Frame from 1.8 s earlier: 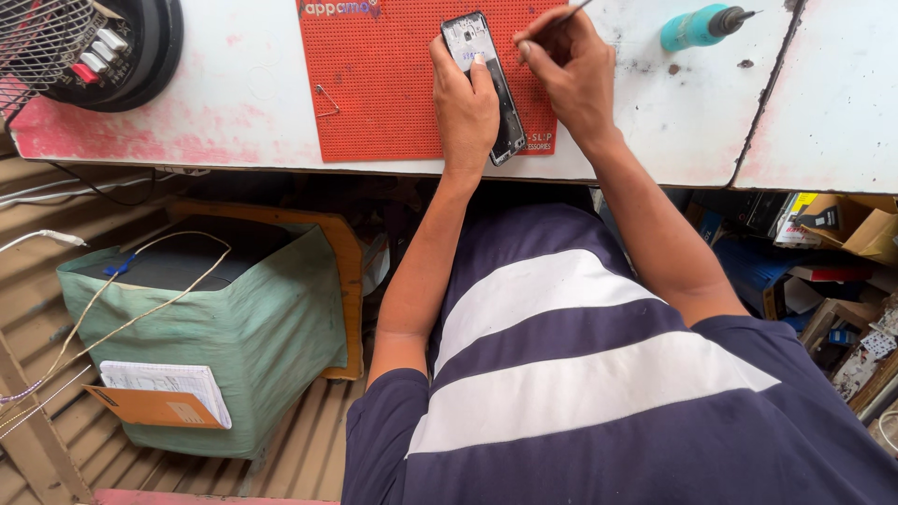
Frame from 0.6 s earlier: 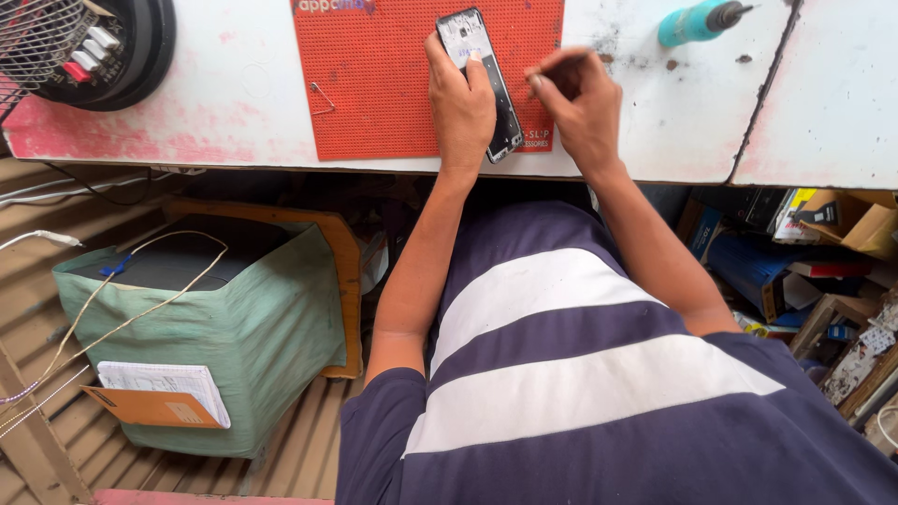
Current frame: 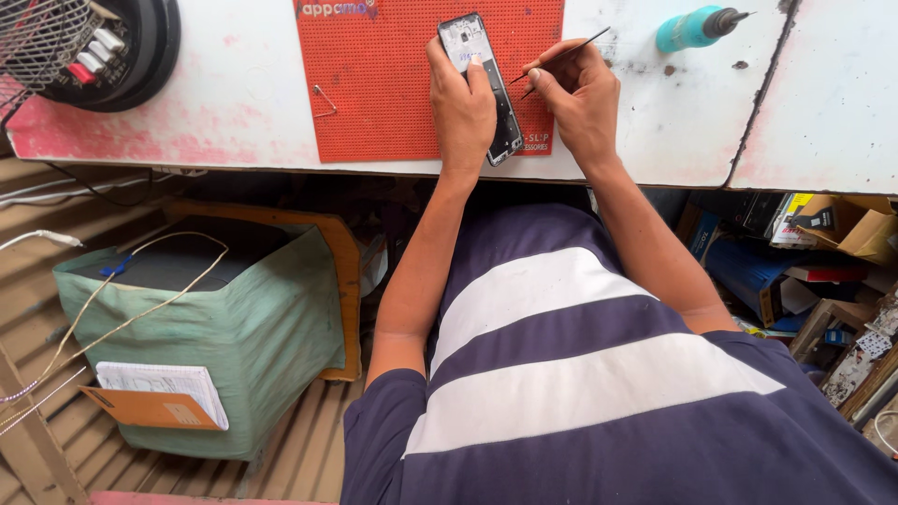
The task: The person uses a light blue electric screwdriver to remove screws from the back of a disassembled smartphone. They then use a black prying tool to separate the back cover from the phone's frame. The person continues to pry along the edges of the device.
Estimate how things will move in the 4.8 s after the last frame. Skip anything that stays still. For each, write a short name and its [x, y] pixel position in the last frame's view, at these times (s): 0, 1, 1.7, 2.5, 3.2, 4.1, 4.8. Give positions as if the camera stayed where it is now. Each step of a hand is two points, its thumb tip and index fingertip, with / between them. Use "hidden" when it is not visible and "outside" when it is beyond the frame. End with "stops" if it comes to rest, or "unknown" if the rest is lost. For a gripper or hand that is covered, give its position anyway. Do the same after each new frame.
black tweezers: [560, 58] [551, 39] [547, 38] [571, 123] [572, 123] [522, 12] [569, 115]
right hand: [527, 60]/[539, 47] [524, 49]/[531, 37] [523, 53]/[531, 42] [551, 131]/[561, 122] [551, 131]/[561, 123] [510, 18]/[508, 11] [549, 124]/[557, 113]

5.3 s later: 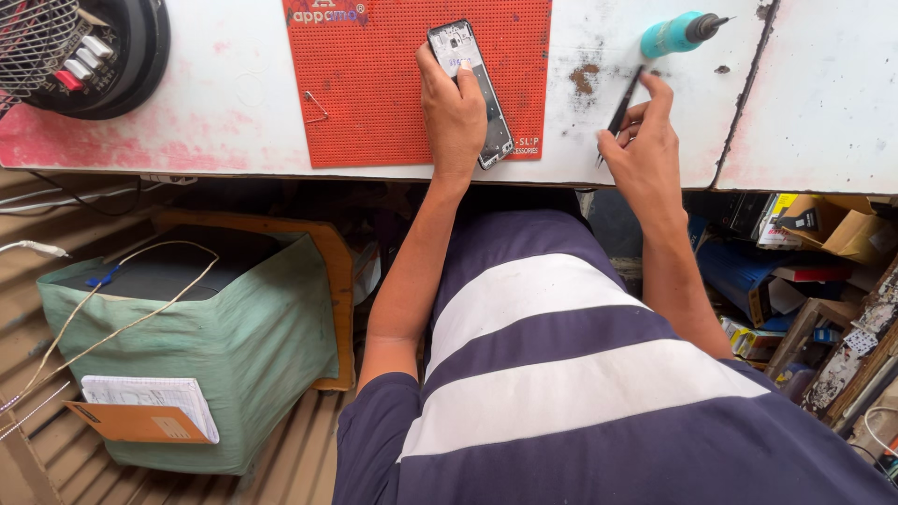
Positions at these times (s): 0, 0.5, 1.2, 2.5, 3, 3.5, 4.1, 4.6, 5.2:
black tweezers: [620, 112] [611, 120] [611, 120] [611, 120] [611, 120] [611, 120] [611, 120] [596, 94] [474, 10]
light blue bottle-shaped tool with black tip: [676, 35] [680, 35] [531, 66] [538, 97] [561, 154] [630, 126] [670, 59] [660, 63] [660, 63]
right hand: [604, 136]/[644, 85] [637, 31]/outside [518, 75]/[537, 49] [531, 108]/[549, 93] [550, 162]/[569, 148] [622, 141]/[651, 99] [640, 81]/[704, 49] [592, 117]/[593, 87] [480, 0]/[480, 2]

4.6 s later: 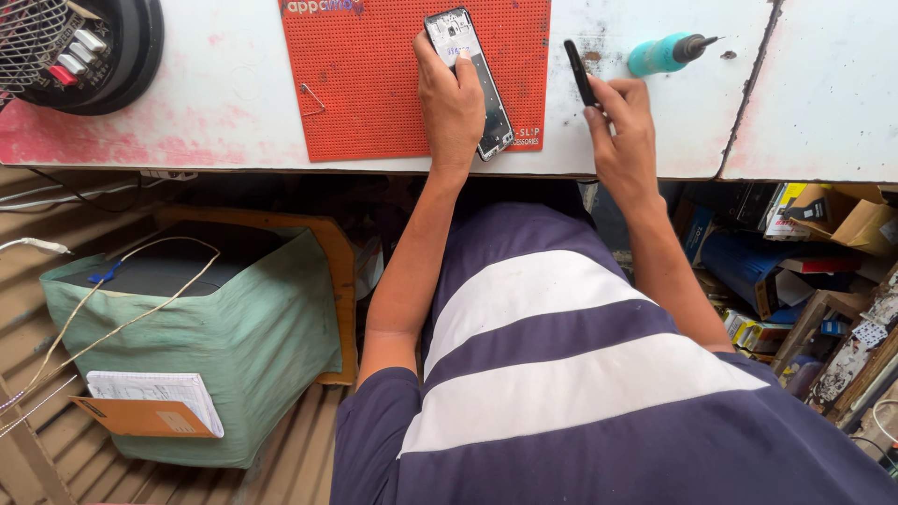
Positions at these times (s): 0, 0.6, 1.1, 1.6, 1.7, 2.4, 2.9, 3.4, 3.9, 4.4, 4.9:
black tweezers: [585, 84] outside [457, 1] [473, 8] [488, 8] [511, 29] [516, 46] [522, 55] [536, 100] [541, 110] [554, 88]
right hand: [588, 110]/[588, 79] outside outside [485, 15]/[493, 13] [488, 16]/[500, 5] [500, 47]/[521, 35] [506, 63]/[526, 52] [510, 70]/[531, 62] [526, 115]/[549, 109] [529, 126]/[549, 122] [538, 106]/[563, 91]

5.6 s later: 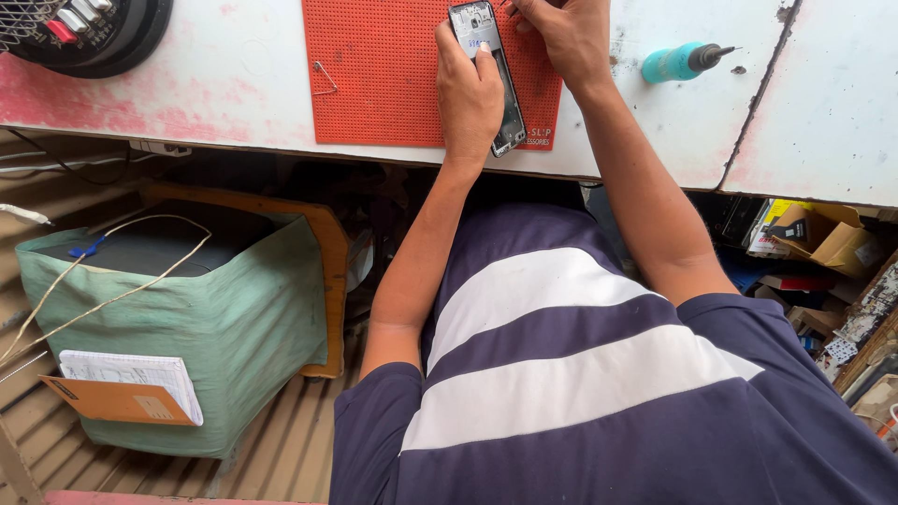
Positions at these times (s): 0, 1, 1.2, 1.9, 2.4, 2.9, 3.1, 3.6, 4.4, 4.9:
black tweezers: [519, 4] [539, 17] [546, 27] [553, 35] [569, 45] [569, 43] [573, 49] [575, 81] [575, 87] [585, 121]
right hand: outside/[514, 2] [518, 23]/[523, 18] [522, 38]/[528, 33] [528, 40]/[532, 37] [533, 59]/[537, 55] [530, 58]/[534, 54] [533, 60]/[536, 56] [539, 91]/[542, 86] [539, 94]/[543, 88] [547, 125]/[551, 123]

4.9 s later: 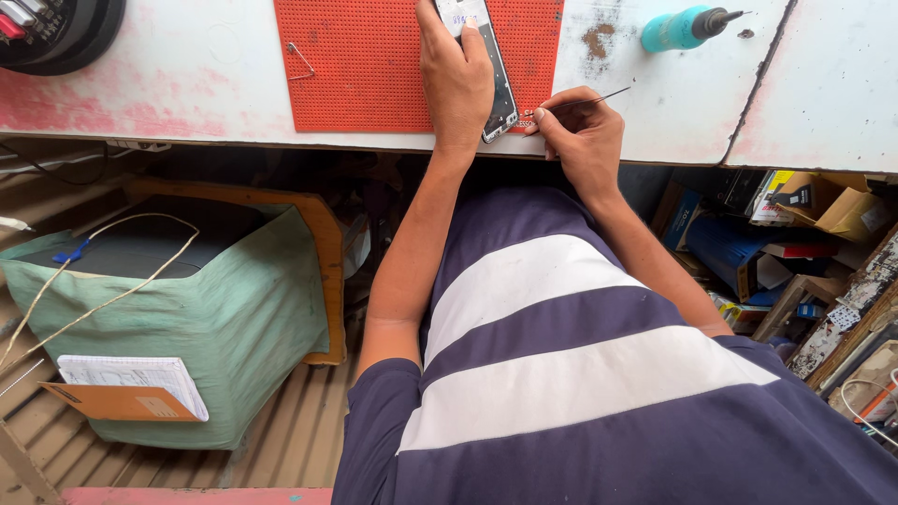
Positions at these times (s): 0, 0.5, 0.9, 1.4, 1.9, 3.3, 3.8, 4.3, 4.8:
black tweezers: [578, 105] [574, 108] [579, 108] [577, 106] [572, 98] outside outside outside outside
right hand: [539, 111]/[543, 108] [539, 111]/[543, 109] [537, 113]/[540, 110] [538, 112]/[541, 108] [536, 108]/[540, 102] outside outside outside outside

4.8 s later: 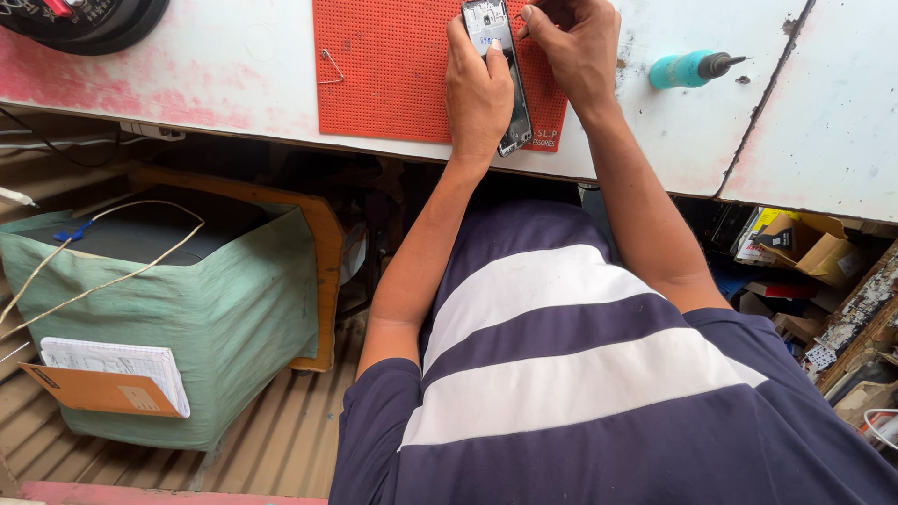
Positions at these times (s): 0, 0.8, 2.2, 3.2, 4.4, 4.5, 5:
disassembled smartphone frame: [502, 74] [502, 77] [469, 231] [497, 197] [453, 145] [456, 148] [462, 161]
black tweezers: [542, 11] [584, 115] [615, 131] [633, 166] [572, 251] [574, 252] [564, 255]
left hand: [493, 46]/[464, 15] [490, 50]/[469, 20] [451, 218]/[427, 118] [485, 180]/[476, 131] [314, 173]/[390, 88] [314, 185]/[388, 97] [321, 213]/[383, 117]
right hand: [525, 5]/[528, 6] [549, 124]/[556, 119] [573, 137]/[578, 125] [573, 153]/[591, 126] [520, 239]/[538, 229] [518, 238]/[539, 227] [514, 238]/[531, 226]

